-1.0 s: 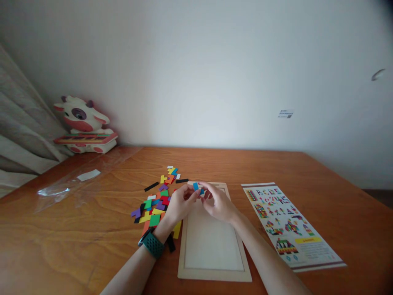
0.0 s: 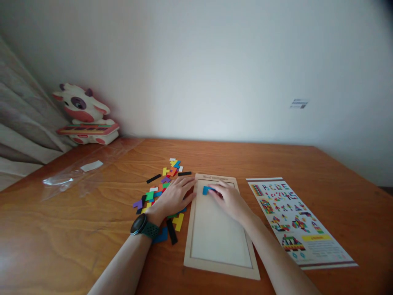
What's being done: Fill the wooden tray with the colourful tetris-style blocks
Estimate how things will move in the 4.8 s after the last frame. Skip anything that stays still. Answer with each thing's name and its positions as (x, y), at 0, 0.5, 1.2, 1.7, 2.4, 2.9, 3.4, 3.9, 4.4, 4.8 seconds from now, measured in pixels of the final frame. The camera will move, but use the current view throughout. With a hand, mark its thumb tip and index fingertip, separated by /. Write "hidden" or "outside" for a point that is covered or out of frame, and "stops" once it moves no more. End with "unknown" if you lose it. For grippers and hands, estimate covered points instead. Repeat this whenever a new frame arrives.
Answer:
blue L-shaped block: (207, 189) (204, 186) (201, 185) stops
orange U-shaped block: (172, 172) (172, 172) (172, 172) (172, 173) (173, 175) (203, 190) (212, 183) (211, 186) (207, 188) (202, 196)
left hand: (195, 193)/(200, 183) (197, 198)/(200, 182) (196, 191)/(197, 178) (175, 178)/(179, 175) (179, 176)/(177, 168) (199, 194)/(200, 185) (200, 198)/(203, 190) (198, 195)/(202, 186) (198, 195)/(201, 186) (200, 199)/(201, 185)
right hand: (211, 191)/(206, 187) (206, 188)/(202, 186) (203, 203)/(200, 182) (200, 207)/(198, 181) (206, 191)/(207, 176) (208, 185)/(205, 183) (216, 181)/(213, 180) (214, 183)/(213, 180) (210, 187)/(209, 184) (207, 193)/(204, 194)

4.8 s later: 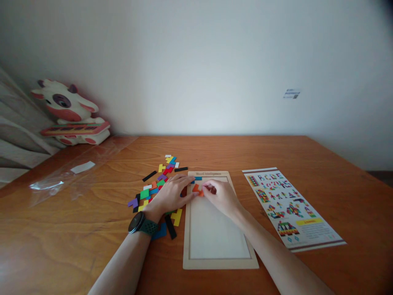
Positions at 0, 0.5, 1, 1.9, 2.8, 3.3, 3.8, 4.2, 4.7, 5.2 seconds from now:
black straight block: (181, 170) (181, 170) (181, 170) (181, 170) (183, 173) (202, 179) (204, 177) (202, 180) stops
left hand: (197, 193)/(197, 180) (189, 185)/(197, 179) (189, 185)/(197, 180) (190, 184)/(195, 178) (178, 175)/(179, 172) (192, 186)/(199, 182) (194, 184)/(194, 176) (195, 187)/(194, 179) (195, 188)/(198, 180) (195, 188)/(199, 183)
right hand: (204, 187)/(201, 189) (201, 198)/(195, 198) (197, 194)/(195, 192) (198, 194)/(195, 192) (216, 169)/(208, 177) (209, 175)/(205, 177) (210, 177)/(209, 175) (209, 180)/(207, 178) (207, 185)/(201, 185) (209, 182)/(204, 180)

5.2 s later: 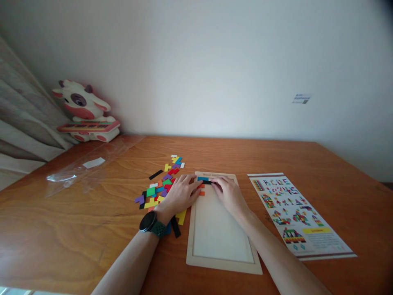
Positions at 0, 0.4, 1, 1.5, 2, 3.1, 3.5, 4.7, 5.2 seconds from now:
blue L-shaped block: (179, 161) (179, 161) (179, 161) (179, 161) (179, 161) (179, 161) (179, 161) (181, 157) (216, 172)
left hand: (200, 188)/(204, 184) (199, 188)/(202, 184) (172, 175)/(169, 171) (172, 175)/(175, 168) (169, 172)/(172, 169) (175, 173)/(175, 168) (180, 164)/(178, 160) (179, 158)/(179, 156) (216, 176)/(214, 176)

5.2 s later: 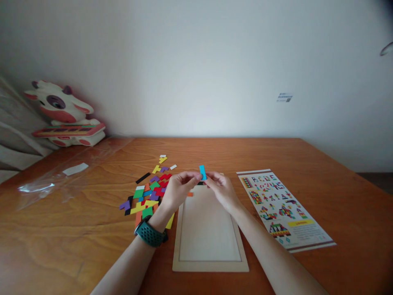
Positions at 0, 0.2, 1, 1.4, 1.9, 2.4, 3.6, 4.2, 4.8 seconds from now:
blue L-shaped block: (203, 173) (199, 172) (205, 181) stops
left hand: (202, 176)/(202, 177) (199, 175)/(197, 176) (195, 190)/(198, 188) (196, 191)/(198, 189) (194, 190)/(198, 187) (191, 189)/(195, 182) (167, 178)/(168, 174) (171, 179)/(171, 175) (172, 178)/(174, 176)
right hand: (204, 177)/(200, 177) (203, 177)/(200, 177) (211, 179)/(207, 176) (208, 183)/(203, 181) (209, 182)/(202, 177) (212, 178)/(206, 176) (226, 168)/(224, 170) stops

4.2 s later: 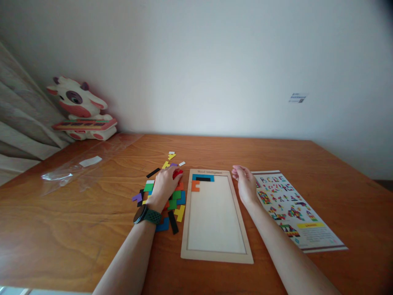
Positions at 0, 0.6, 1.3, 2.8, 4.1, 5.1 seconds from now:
left hand: (180, 174)/(180, 171) (182, 174)/(182, 171) (171, 170)/(171, 170) (178, 170)/(181, 167) (180, 182)/(179, 182) (172, 200)/(179, 191)
right hand: (236, 166)/(234, 168) (234, 166)/(233, 168) (234, 166)/(232, 168) (229, 168)/(227, 170) (225, 171)/(223, 174) (225, 171)/(223, 174)

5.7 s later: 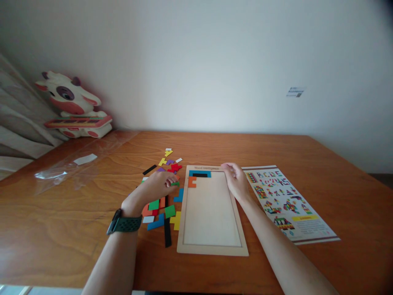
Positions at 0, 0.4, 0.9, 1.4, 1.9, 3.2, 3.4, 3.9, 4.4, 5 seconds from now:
green square block: (175, 184) (201, 180) (206, 188) (214, 176) stops
green square block: hidden (144, 185) (144, 185) (144, 185) (144, 185) hidden hidden (210, 178) (219, 172) (221, 174)
left hand: (176, 185)/(177, 186) (201, 182)/(201, 177) (207, 186)/(202, 180) (189, 175)/(189, 175) (190, 177)/(189, 180) (147, 185)/(143, 189) (146, 181)/(147, 186) (203, 181)/(206, 180) (196, 184)/(197, 182) (194, 184)/(194, 177)
right hand: (224, 164)/(222, 166) (206, 184)/(200, 173) (203, 193)/(198, 184) (212, 178)/(209, 174) (216, 176)/(214, 164) (231, 166)/(231, 165) (231, 166)/(230, 165) (215, 180)/(211, 175) (218, 173)/(216, 173) (222, 177)/(217, 178)

